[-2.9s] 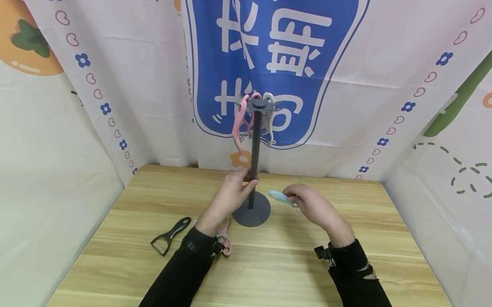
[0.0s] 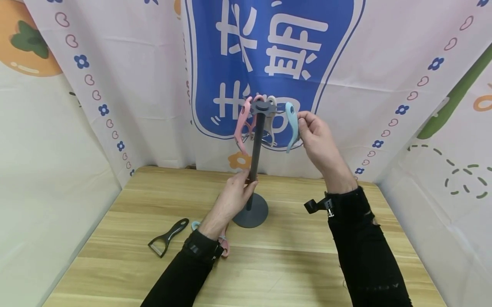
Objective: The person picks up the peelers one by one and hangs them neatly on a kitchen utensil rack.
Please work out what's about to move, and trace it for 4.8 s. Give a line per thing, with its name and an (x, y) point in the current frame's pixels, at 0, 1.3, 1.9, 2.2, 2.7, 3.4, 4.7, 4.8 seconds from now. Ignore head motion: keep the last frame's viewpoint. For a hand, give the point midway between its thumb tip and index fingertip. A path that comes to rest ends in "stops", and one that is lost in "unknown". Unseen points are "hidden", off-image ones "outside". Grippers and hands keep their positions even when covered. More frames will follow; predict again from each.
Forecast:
light blue peeler: (293, 125) (283, 126) stops
right hand: (287, 121) (276, 119) (278, 125) (282, 133) (280, 150) (272, 171) (227, 244) (226, 248)

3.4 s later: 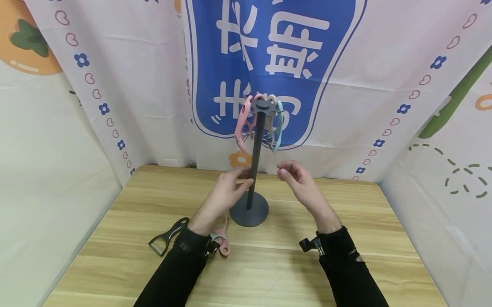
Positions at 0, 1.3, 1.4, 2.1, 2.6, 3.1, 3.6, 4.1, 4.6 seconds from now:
pink peeler: (223, 240) (223, 240) (223, 240) (227, 241) (241, 245) (250, 247) stops
right hand: (272, 170) (227, 243) (226, 247) (226, 252) (237, 256) (246, 249) stops

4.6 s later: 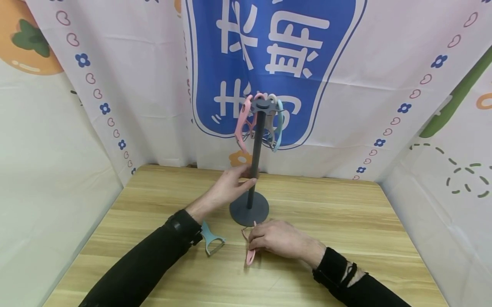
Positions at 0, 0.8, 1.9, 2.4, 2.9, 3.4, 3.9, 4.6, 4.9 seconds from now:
pink peeler: (251, 247) (252, 239) (265, 209) (275, 189) (284, 172) (292, 152) (291, 139) (283, 131) (281, 130)
right hand: (245, 249) (248, 240) (260, 208) (271, 189) (281, 174) (287, 154) (285, 142) (276, 131) (275, 131)

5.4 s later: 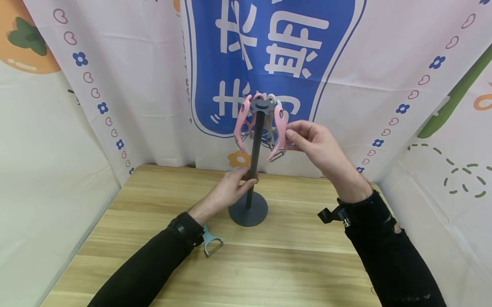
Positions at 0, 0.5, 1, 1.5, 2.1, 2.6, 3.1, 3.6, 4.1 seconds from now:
left hand: (251, 179) (251, 179) (251, 180) (251, 179) (247, 185) (235, 185) (223, 186) (220, 188) (215, 192)
right hand: (277, 133) (278, 136) (279, 143) (279, 154) (270, 174) (258, 186) (252, 178) (243, 174) (249, 175)

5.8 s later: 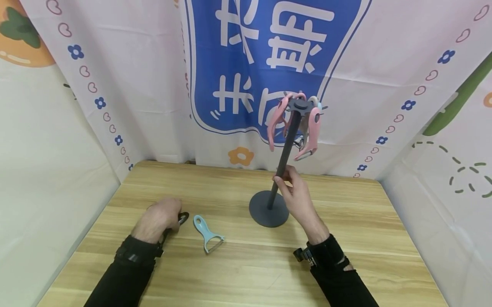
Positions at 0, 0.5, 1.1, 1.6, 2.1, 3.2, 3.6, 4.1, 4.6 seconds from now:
pink peeler: (314, 134) (314, 134) (304, 136) (298, 138) stops
black peeler: (175, 225) (178, 216) (192, 196) (203, 186) (211, 173) (236, 147) (247, 138) (255, 124) (262, 121)
left hand: (169, 224) (177, 212) (191, 193) (201, 182) (209, 169) (234, 140) (243, 131) (252, 118) (260, 116)

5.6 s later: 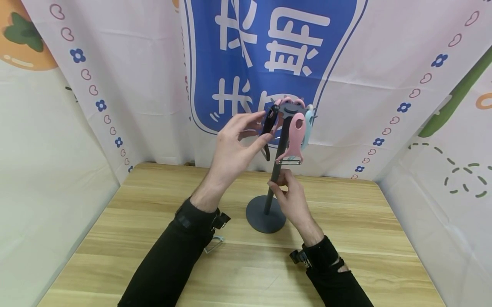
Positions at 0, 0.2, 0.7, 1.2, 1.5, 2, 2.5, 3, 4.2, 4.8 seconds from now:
light blue peeler: (214, 243) (214, 243) (214, 243) (214, 243) (214, 243) (214, 243) (214, 243) (214, 243) (204, 230) (204, 224)
left hand: (259, 126) (254, 128) (240, 142) (226, 156) (219, 163) (211, 181) (209, 202) (198, 217) (202, 222) (197, 224)

